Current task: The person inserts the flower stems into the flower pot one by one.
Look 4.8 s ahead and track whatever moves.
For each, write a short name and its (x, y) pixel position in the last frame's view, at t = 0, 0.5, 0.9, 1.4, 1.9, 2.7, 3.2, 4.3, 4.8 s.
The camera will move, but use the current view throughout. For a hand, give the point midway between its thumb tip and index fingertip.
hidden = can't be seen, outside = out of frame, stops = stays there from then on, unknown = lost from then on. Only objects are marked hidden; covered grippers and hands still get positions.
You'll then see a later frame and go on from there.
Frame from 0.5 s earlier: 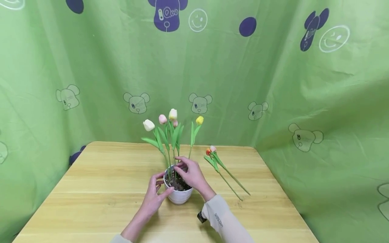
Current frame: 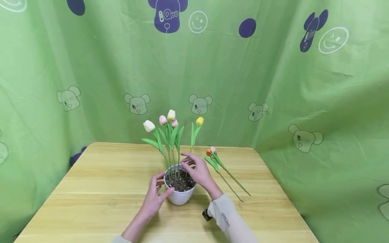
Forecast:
pale pink and white tulip: (227, 171) (227, 171) (227, 171) (227, 171) (229, 170) (228, 170) (228, 171) (230, 165) (229, 163)
right hand: (191, 158) (211, 152) (232, 156) (247, 171) (247, 180) (247, 183) (248, 182) (250, 179) (250, 177)

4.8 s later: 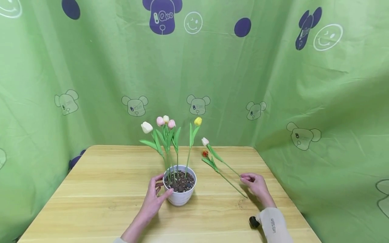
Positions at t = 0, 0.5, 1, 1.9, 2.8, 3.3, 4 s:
pale pink and white tulip: (223, 161) (225, 159) (231, 147) (235, 143) (236, 146) (231, 147) (226, 146)
right hand: (249, 176) (251, 174) (249, 169) (243, 167) (232, 165) (228, 164) (222, 162)

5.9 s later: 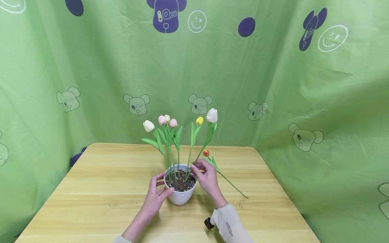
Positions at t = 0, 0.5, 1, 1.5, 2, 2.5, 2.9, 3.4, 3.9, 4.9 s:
pale pink and white tulip: (203, 148) (198, 150) (194, 153) (199, 150) (196, 153) (195, 153) (192, 149) (187, 150) (181, 154) (193, 150)
right hand: (202, 165) (199, 167) (197, 171) (200, 168) (200, 170) (199, 169) (198, 167) (196, 170) (194, 173) (200, 164)

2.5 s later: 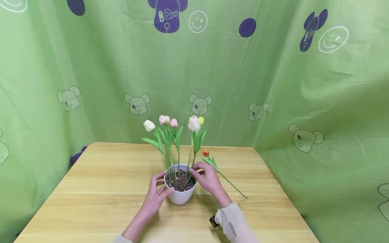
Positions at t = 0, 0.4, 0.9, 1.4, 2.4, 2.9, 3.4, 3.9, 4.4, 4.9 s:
pale pink and white tulip: (195, 153) (192, 149) (187, 150) (181, 154) (194, 150) (194, 154) (190, 156) (189, 158) (194, 155) (203, 154)

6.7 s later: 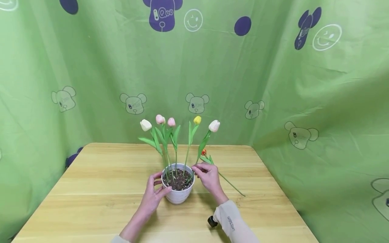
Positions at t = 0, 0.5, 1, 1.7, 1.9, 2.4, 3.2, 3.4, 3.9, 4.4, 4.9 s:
pale pink and white tulip: (199, 154) (205, 154) (208, 157) stops
right hand: (202, 166) (204, 166) (204, 169) (212, 166) (218, 166) (235, 167) (237, 181) (238, 182) (238, 181) (239, 180) (243, 187)

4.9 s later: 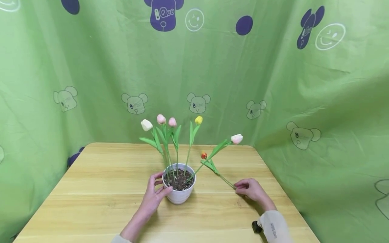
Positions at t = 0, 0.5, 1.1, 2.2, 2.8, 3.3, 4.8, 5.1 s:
orange-red tulip: (219, 174) (220, 178) (224, 172) (237, 147) (245, 145) (248, 150) (247, 168) (239, 165)
right hand: (244, 187) (249, 188) (253, 183) (261, 170) (262, 168) (257, 171) (235, 183) (229, 182)

